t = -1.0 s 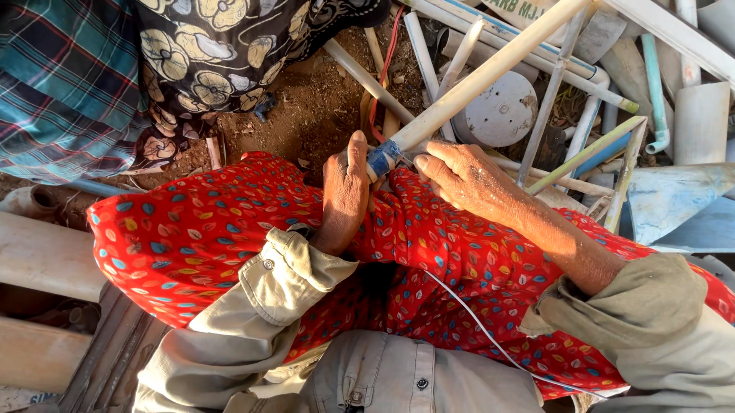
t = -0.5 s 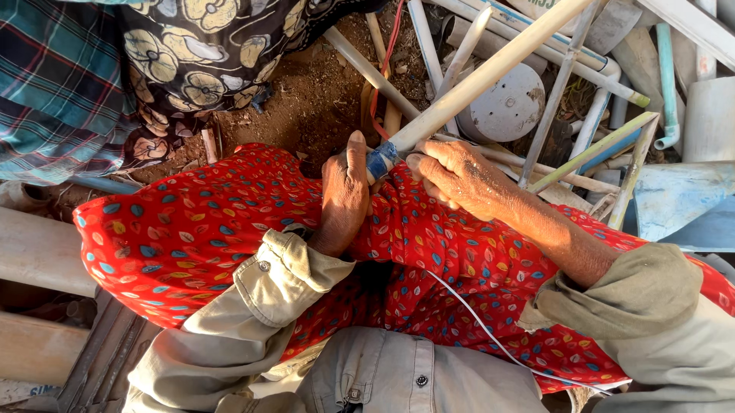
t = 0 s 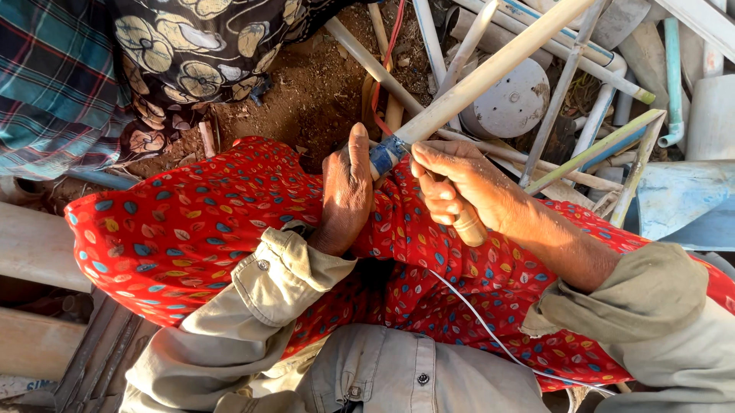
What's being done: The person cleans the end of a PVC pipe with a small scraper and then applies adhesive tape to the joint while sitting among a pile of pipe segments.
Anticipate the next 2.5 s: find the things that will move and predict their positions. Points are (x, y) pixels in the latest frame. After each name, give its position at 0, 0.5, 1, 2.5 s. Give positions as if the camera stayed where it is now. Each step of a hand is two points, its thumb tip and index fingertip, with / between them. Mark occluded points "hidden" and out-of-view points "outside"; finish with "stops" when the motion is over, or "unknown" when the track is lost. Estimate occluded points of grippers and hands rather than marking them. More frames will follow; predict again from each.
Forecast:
cream PVC pipe with blue taped joint: (482, 77) (471, 86) (472, 90) (467, 97)
left hand: (360, 134)/(374, 165) (362, 130)/(381, 174) (389, 165)/(382, 130) (376, 140)/(389, 155)
right hand: (422, 151)/(421, 178) (427, 162)/(439, 190) (420, 164)/(421, 185) (413, 165)/(418, 190)

